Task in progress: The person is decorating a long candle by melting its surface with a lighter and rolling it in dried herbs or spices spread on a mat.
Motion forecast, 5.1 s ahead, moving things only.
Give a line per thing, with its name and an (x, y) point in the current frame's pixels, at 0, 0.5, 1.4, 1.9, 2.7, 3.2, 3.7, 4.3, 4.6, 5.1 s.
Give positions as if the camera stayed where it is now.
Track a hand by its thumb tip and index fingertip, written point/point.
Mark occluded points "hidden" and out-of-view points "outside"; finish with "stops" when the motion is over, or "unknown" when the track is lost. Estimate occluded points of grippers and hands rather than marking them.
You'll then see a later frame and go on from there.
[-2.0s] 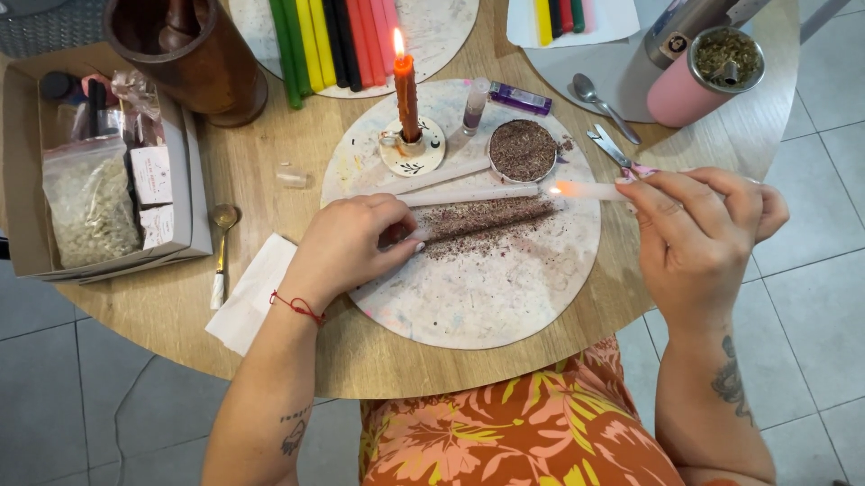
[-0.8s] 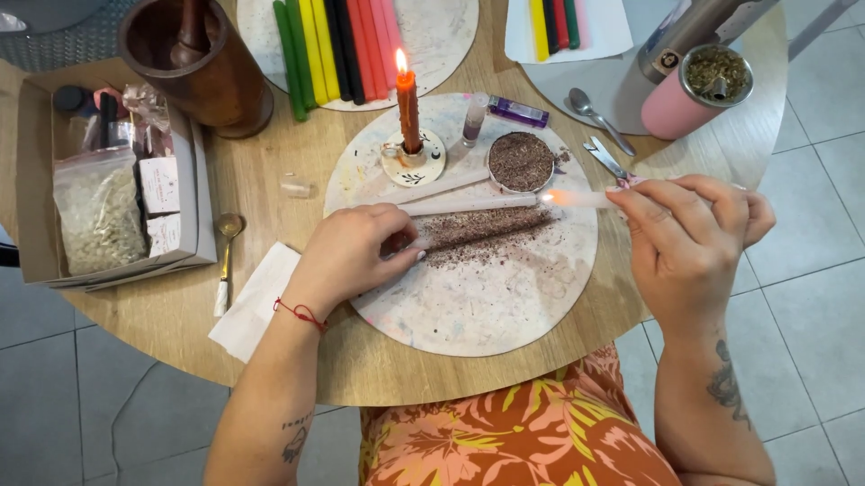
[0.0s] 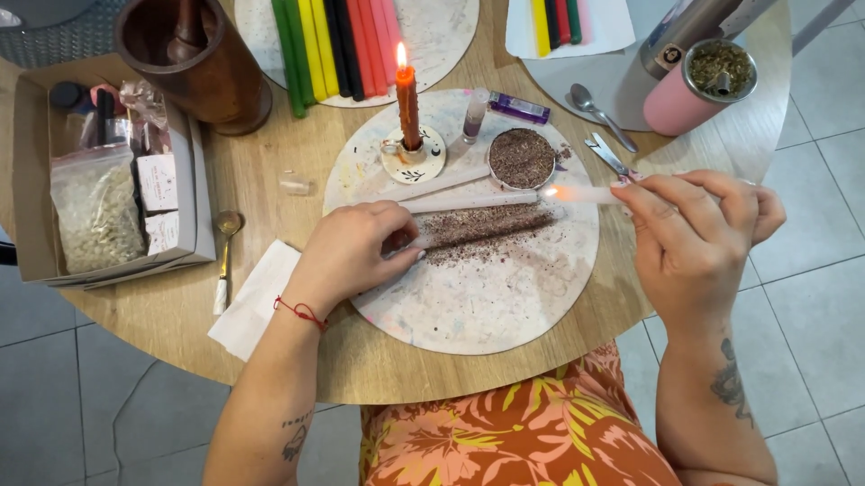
right hand: (644, 185)/(619, 184) (639, 186)/(620, 186) (658, 184)/(628, 184) (643, 186)/(621, 185) (639, 183)/(615, 185) (640, 183)/(612, 186) (640, 180)/(614, 185) (636, 181)/(606, 186) (635, 182)/(605, 186) (625, 181)/(601, 186)

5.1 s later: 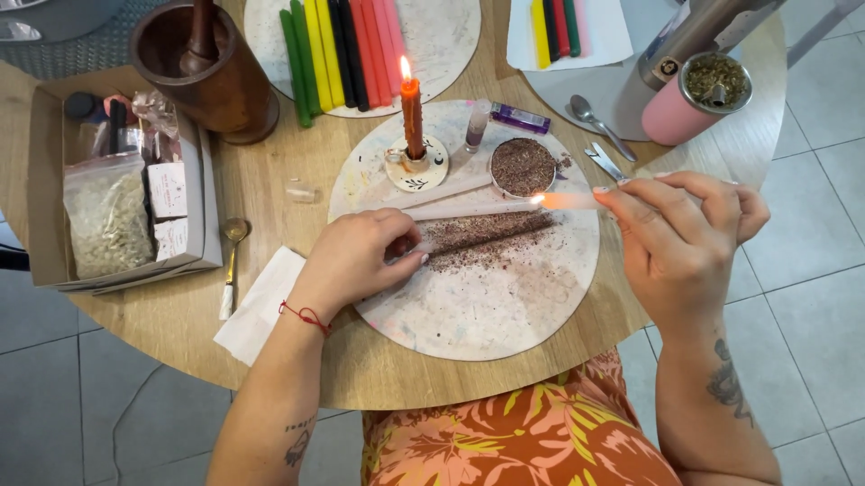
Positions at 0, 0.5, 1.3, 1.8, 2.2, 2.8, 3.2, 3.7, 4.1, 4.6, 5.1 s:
lit white taper candle: (612, 200) (609, 201) (613, 201) (614, 202) (604, 205) (604, 205) (602, 201) (596, 201) stops
right hand: (624, 189)/(601, 195) (618, 190)/(596, 195) (621, 189)/(601, 195) (627, 191)/(603, 196) (613, 192)/(591, 198) (616, 192)/(591, 199) (613, 188)/(590, 195) (604, 189)/(584, 194) (600, 186)/(582, 195) stops

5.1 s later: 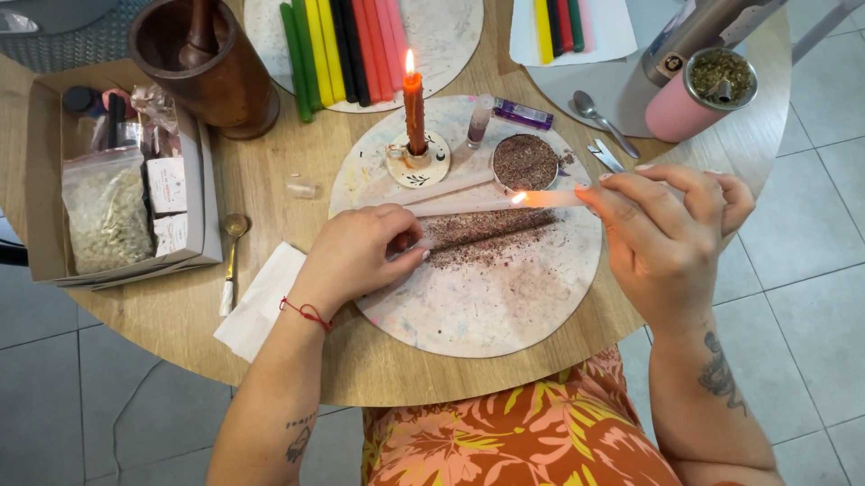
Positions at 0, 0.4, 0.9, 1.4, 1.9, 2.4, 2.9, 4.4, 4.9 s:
lit white taper candle: (593, 197) (590, 198) (591, 198) (586, 197) (586, 199) (588, 198) (585, 198) (575, 199) (572, 200)
right hand: (599, 180)/(582, 192) (598, 180)/(577, 193) (597, 180)/(578, 193) (594, 179)/(571, 190) (590, 183)/(570, 193) (591, 180)/(572, 193) (590, 182)/(571, 195) (583, 179)/(561, 193) (585, 179)/(557, 196)

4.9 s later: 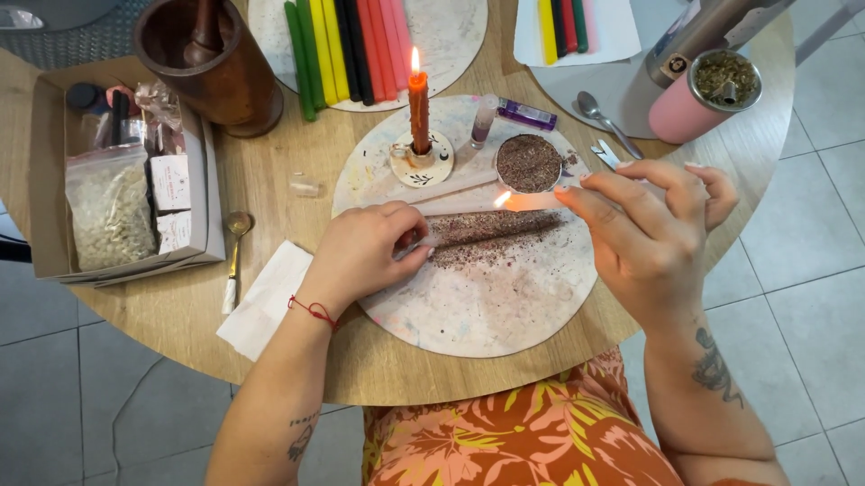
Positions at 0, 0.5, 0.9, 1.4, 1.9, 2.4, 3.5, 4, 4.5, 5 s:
lit white taper candle: (577, 200) (577, 201) (575, 201) (573, 200) (571, 200) (567, 198) (561, 199) (557, 199) stops
right hand: (590, 179)/(562, 196) (587, 181)/(561, 196) (591, 181)/(559, 195) (591, 179)/(559, 193) (592, 179)/(556, 195) (590, 180)/(552, 194) (582, 180)/(546, 196) (581, 179)/(541, 193) (578, 179)/(539, 190) (577, 179)/(534, 191)

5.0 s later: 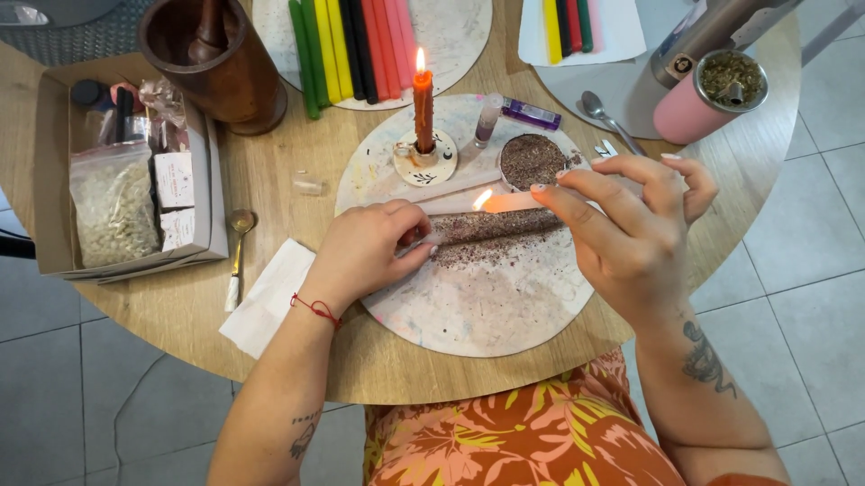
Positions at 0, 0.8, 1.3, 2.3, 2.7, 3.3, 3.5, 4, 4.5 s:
lit white taper candle: (556, 198) (553, 199) (548, 199) (540, 198) (537, 199) (537, 197) (539, 197) (538, 197) (530, 198)
right hand: (582, 178)/(538, 190) (575, 179)/(537, 195) (574, 179)/(530, 191) (568, 177)/(524, 192) (555, 177)/(522, 192) (562, 174)/(523, 191) (558, 173)/(524, 189) (560, 175)/(523, 189) (551, 176)/(512, 189)

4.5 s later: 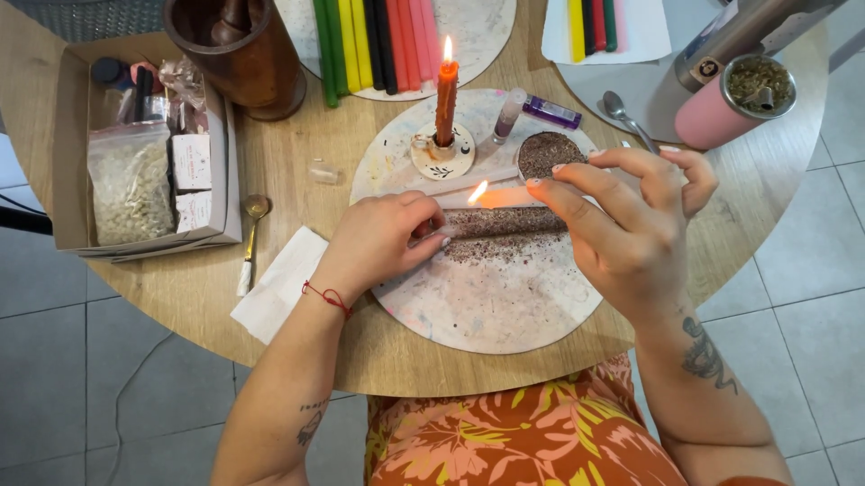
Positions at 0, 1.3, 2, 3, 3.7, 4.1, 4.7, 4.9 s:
lit white taper candle: (551, 194) (546, 193) (542, 187) (536, 186) (545, 186) (543, 187) (584, 188) (586, 189)
right hand: (575, 173)/(534, 184) (577, 170)/(531, 186) (572, 166)/(525, 180) (558, 167)/(518, 178) (579, 166)/(530, 180) (575, 166)/(527, 180) (602, 165)/(568, 179) (606, 165)/(572, 179)

